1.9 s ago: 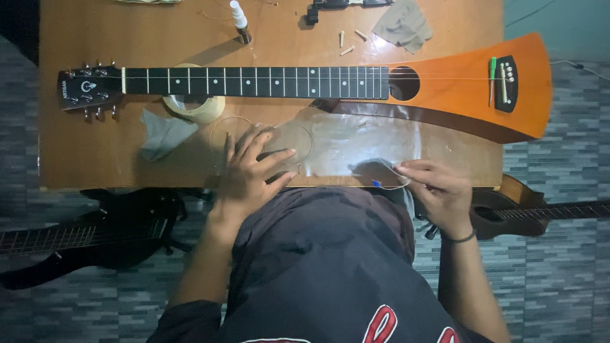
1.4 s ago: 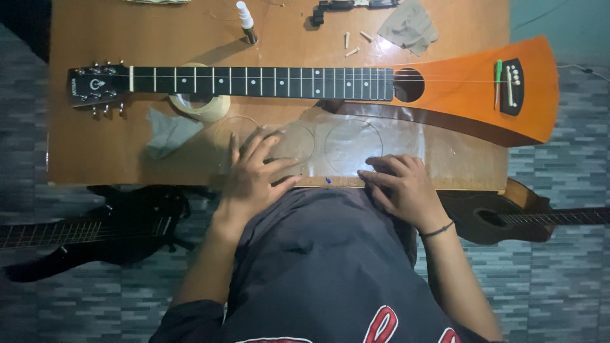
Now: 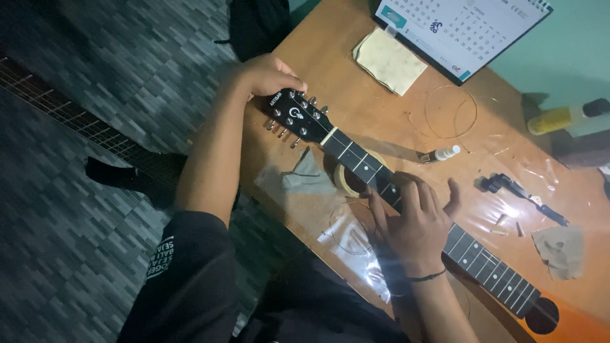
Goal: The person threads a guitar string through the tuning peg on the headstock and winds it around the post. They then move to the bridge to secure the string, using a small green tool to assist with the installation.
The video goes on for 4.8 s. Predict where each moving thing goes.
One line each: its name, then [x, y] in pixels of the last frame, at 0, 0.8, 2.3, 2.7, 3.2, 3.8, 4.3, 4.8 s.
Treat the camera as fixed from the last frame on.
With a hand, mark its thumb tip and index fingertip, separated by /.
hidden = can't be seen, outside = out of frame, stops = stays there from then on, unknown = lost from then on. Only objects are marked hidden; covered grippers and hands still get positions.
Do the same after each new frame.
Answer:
left hand: [306, 89]/[301, 89] [312, 97]/[285, 79] [308, 88]/[304, 97] [310, 97]/[291, 96] [311, 91]/[299, 98] [307, 99]/[287, 92] [310, 91]/[301, 104] [305, 86]/[295, 97]
right hand: [371, 187]/[390, 185] [372, 185]/[395, 188] [370, 185]/[392, 183] [370, 183]/[391, 182] [371, 186]/[398, 190] [370, 187]/[401, 193] [373, 186]/[401, 192] [371, 186]/[398, 188]

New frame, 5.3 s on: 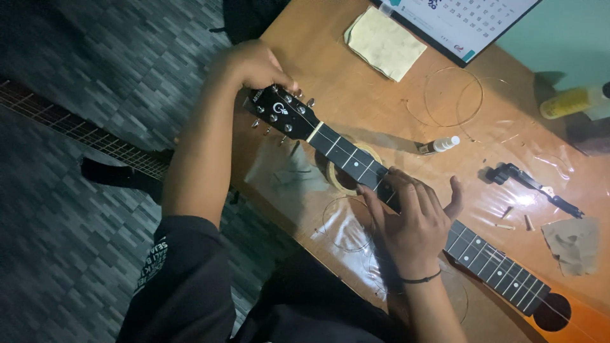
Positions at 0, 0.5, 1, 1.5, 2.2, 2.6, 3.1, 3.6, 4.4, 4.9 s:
left hand: [298, 92]/[276, 92] [294, 81]/[280, 87] [301, 87]/[276, 90] [300, 89]/[277, 84] [289, 81]/[286, 93] [294, 92]/[274, 86] [296, 87]/[297, 94] [289, 80]/[292, 91] [290, 82]/[284, 94] [294, 89]/[275, 85]
right hand: [361, 186]/[389, 183] [362, 186]/[393, 197] [366, 184]/[393, 186] [366, 185]/[396, 184] [365, 185]/[399, 192] [362, 186]/[392, 181] [365, 182]/[393, 189] stops

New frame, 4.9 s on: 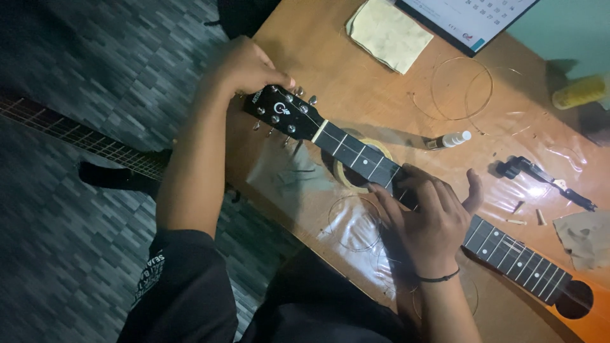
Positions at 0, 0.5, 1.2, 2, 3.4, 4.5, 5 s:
thin metal guitar string: [329, 134] [325, 135] [265, 84] [263, 86] [262, 94] stops
left hand: [296, 84]/[276, 81] [279, 71]/[283, 77] [269, 90]/[269, 83] [270, 79]/[271, 80] [274, 82]/[258, 87] [265, 74]/[263, 89] [270, 81]/[256, 92]
right hand: [371, 186]/[404, 189] [350, 168]/[371, 160] [272, 87]/[278, 86] [276, 92]/[284, 90] [274, 102]/[280, 97] [276, 95]/[284, 95] [270, 100]/[280, 99]

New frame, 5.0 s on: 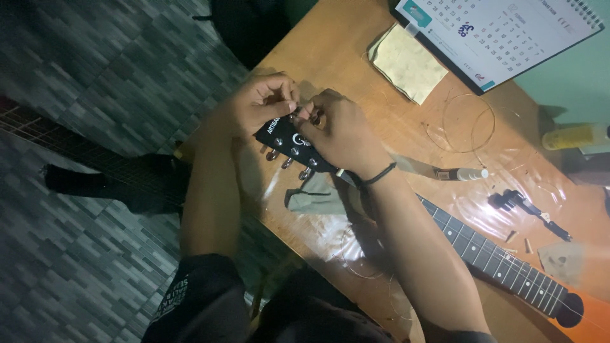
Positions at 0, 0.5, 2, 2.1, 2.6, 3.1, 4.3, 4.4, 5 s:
left hand: [298, 102]/[283, 111] [293, 106]/[294, 102] [290, 102]/[284, 108] [294, 102]/[284, 113] [306, 104]/[294, 115] [299, 95]/[287, 102] [302, 105]/[287, 113] stops
right hand: [299, 121]/[307, 121] [313, 113]/[316, 110] [310, 112]/[310, 114] [309, 112]/[312, 112] [302, 116]/[308, 115] [304, 118]/[313, 117] [298, 126]/[304, 122] [301, 127]/[305, 120] [303, 128]/[303, 117]

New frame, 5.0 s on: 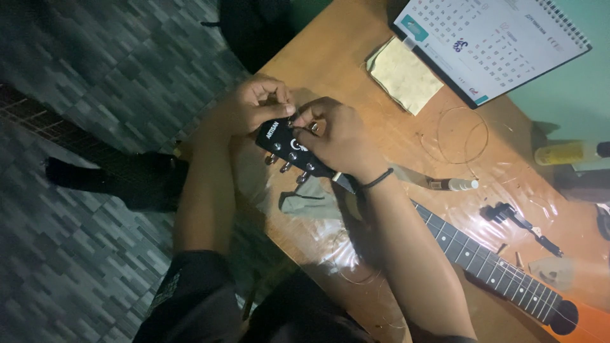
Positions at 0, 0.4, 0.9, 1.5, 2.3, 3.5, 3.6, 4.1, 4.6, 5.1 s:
left hand: [295, 109]/[281, 116] [288, 121]/[284, 118] [288, 129]/[285, 119] [284, 127]/[279, 120] [285, 125]/[281, 120] [289, 123]/[280, 119] [290, 117]/[280, 115] [285, 124]/[282, 120] [286, 121]/[282, 119] [288, 120]/[278, 118]
right hand: [298, 130]/[299, 120] [303, 119]/[302, 108] [317, 96]/[309, 113] [306, 125]/[294, 118] [296, 116]/[295, 124] [293, 112]/[298, 119] [293, 110]/[299, 119] [296, 116]/[299, 120] [295, 109]/[302, 119] [296, 108]/[299, 118]

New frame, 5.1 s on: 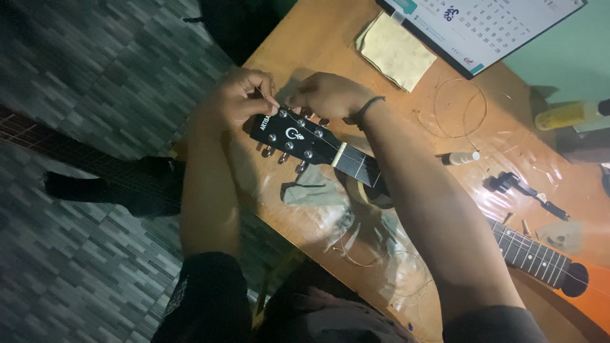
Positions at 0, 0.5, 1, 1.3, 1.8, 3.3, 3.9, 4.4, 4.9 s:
left hand: [281, 109]/[270, 107] [277, 106]/[267, 103] [276, 109]/[267, 107] [279, 99]/[272, 102] [276, 108]/[268, 109] [286, 109]/[271, 107] [284, 111]/[283, 107] [281, 113]/[280, 107] [287, 104]/[285, 100]
right hand: [287, 96]/[292, 106] [286, 99]/[295, 110] [292, 109]/[289, 101] [290, 102]/[287, 102] [291, 103]/[288, 103] [293, 113]/[299, 116] [296, 119]/[300, 114] [293, 112]/[299, 116] [291, 116]/[299, 127]

